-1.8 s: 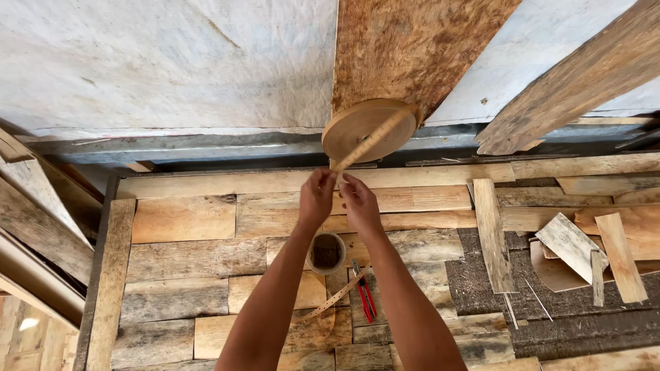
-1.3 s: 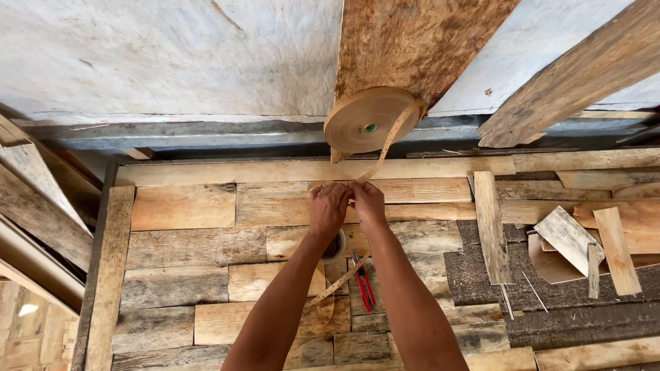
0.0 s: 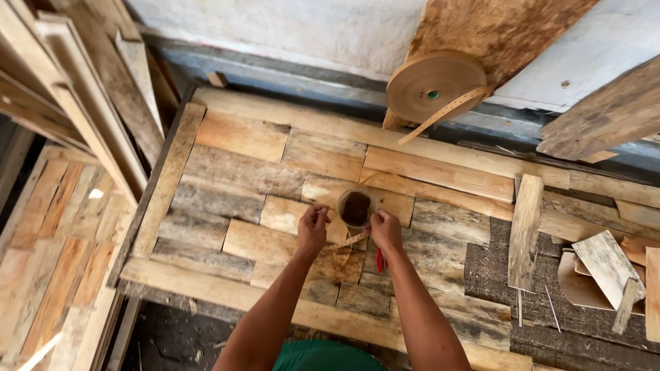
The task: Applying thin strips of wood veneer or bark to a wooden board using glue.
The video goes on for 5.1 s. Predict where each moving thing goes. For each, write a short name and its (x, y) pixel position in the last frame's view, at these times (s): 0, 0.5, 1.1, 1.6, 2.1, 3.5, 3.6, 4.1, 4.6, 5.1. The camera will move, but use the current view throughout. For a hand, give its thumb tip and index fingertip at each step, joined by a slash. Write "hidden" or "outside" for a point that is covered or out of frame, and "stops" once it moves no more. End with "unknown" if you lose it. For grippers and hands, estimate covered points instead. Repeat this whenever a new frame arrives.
small round plastic cup: (356, 208) (328, 210) (272, 181) (258, 175) (259, 170) stops
long perforated tan tape strip: (349, 242) (327, 238) (335, 193) (315, 188) (309, 183) (329, 183) (329, 183) (328, 184) (309, 181) (294, 181)
left hand: (324, 208)/(328, 209) (293, 214)/(302, 208) (246, 205)/(248, 204) (230, 194)/(235, 194) (227, 192)/(230, 188) (246, 188)/(243, 200) (248, 187)/(242, 200) (245, 190)/(237, 203) (223, 192)/(228, 197) (209, 187)/(215, 191)
right hand: (373, 215)/(379, 207) (348, 217)/(351, 208) (292, 190)/(291, 192) (273, 188)/(274, 188) (267, 189)/(277, 186) (259, 177)/(294, 169) (253, 180)/(292, 168) (257, 180)/(295, 170) (271, 171)/(299, 171) (222, 159)/(231, 158)

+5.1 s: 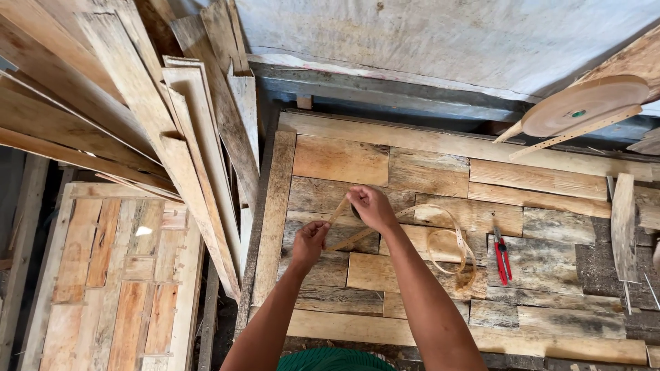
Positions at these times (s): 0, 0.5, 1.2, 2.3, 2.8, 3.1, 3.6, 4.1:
long perforated tan tape strip: (433, 209) (417, 199) (418, 196) (421, 197) (421, 197) (340, 202) (336, 200) (418, 207)
left hand: (328, 224)/(331, 226) (309, 198)/(312, 200) (295, 166)/(291, 149) (298, 167)/(291, 148) (301, 160)/(292, 154) (296, 159)/(288, 150) (290, 152)/(287, 154) (287, 150)/(285, 154)
right hand: (349, 195)/(350, 191) (329, 172)/(330, 173) (310, 152)/(312, 150) (310, 155)/(310, 152) (303, 145)/(305, 145) (300, 139)/(302, 139) (299, 133)/(299, 133) (297, 132)/(299, 133)

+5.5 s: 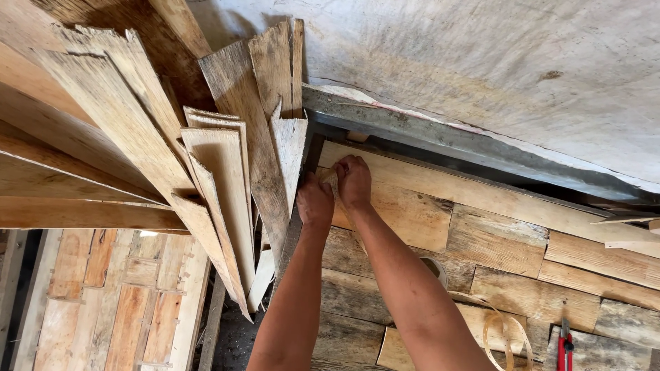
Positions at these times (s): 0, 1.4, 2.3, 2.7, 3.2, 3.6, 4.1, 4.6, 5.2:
long perforated tan tape strip: (483, 301) (489, 308) (496, 309) (495, 311) (490, 305) (487, 301) stops
left hand: (324, 183)/(316, 182) (324, 181)/(317, 181) (329, 180)/(320, 184) (328, 179)/(320, 181) (325, 180)/(319, 184) (328, 179)/(320, 183) (325, 182)/(321, 184) (328, 189)/(326, 188) (329, 194)/(327, 190)
right hand: (338, 164)/(338, 166) (348, 192)/(340, 158) (352, 197)/(330, 168) (348, 197)/(326, 174) (340, 172)/(343, 169) (329, 173)/(341, 171) (324, 171)/(345, 165) (330, 166)/(348, 160) (320, 171)/(346, 158)

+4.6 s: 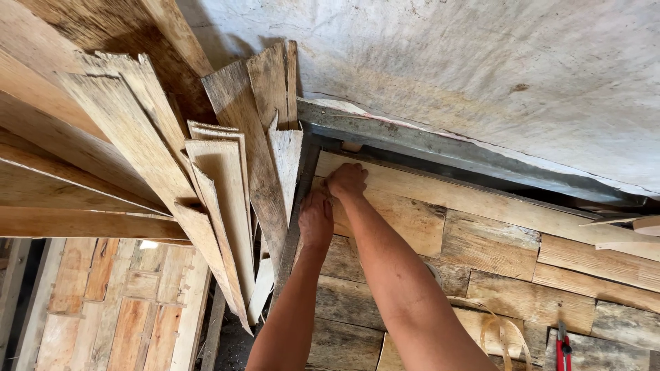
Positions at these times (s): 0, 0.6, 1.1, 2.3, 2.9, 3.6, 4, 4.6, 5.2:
long perforated tan tape strip: (483, 305) (483, 302) (487, 310) (486, 309) (491, 313) (486, 309) (497, 324) (502, 332) (508, 335)
left hand: (326, 200)/(324, 199) (327, 204)/(325, 201) (329, 205)/(324, 194) (329, 205)/(325, 193) (331, 202)/(328, 195) (332, 214)/(332, 211) (352, 261)/(355, 259) (397, 300)/(387, 299) (400, 293)/(388, 300)
right hand: (327, 178)/(345, 172) (318, 183)/(343, 170) (323, 181)/(342, 181) (325, 171)/(343, 177) (329, 174)/(345, 175) (350, 200)/(343, 193) (364, 254)/(365, 253) (421, 288)/(421, 290) (414, 285)/(457, 266)

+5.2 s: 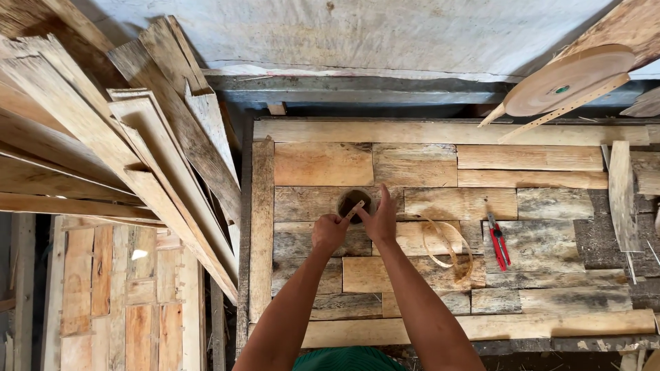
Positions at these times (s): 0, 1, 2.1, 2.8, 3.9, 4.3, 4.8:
long perforated tan tape strip: (435, 226) (431, 222) (415, 219) (400, 210) (324, 202) stops
left hand: (348, 219)/(341, 228) (337, 224)/(332, 230) (299, 191)/(304, 198) (270, 167)/(266, 160) (268, 162)/(256, 137) stops
right hand: (355, 207)/(384, 183) (358, 201)/(387, 186) (302, 183)/(305, 181) (285, 154)/(286, 152) (281, 148)/(279, 147) stops

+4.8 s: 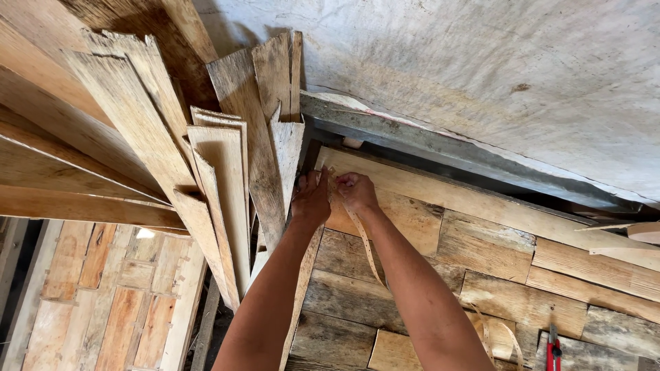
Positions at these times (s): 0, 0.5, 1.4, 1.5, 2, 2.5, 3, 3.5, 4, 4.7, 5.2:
long perforated tan tape strip: (373, 263) (374, 263) (372, 262) (372, 262) (372, 268) (371, 269) (370, 268) (370, 268) (371, 269) (470, 306) (467, 301)
right hand: (340, 186)/(338, 183) (339, 188)/(338, 182) (341, 184)/(342, 178) (341, 185)/(340, 180) (340, 194)/(332, 175) (338, 202)/(331, 179) (340, 194)/(330, 163) (337, 193)/(324, 166) (336, 193)/(327, 159) (336, 186)/(340, 180) (331, 182)/(336, 182)

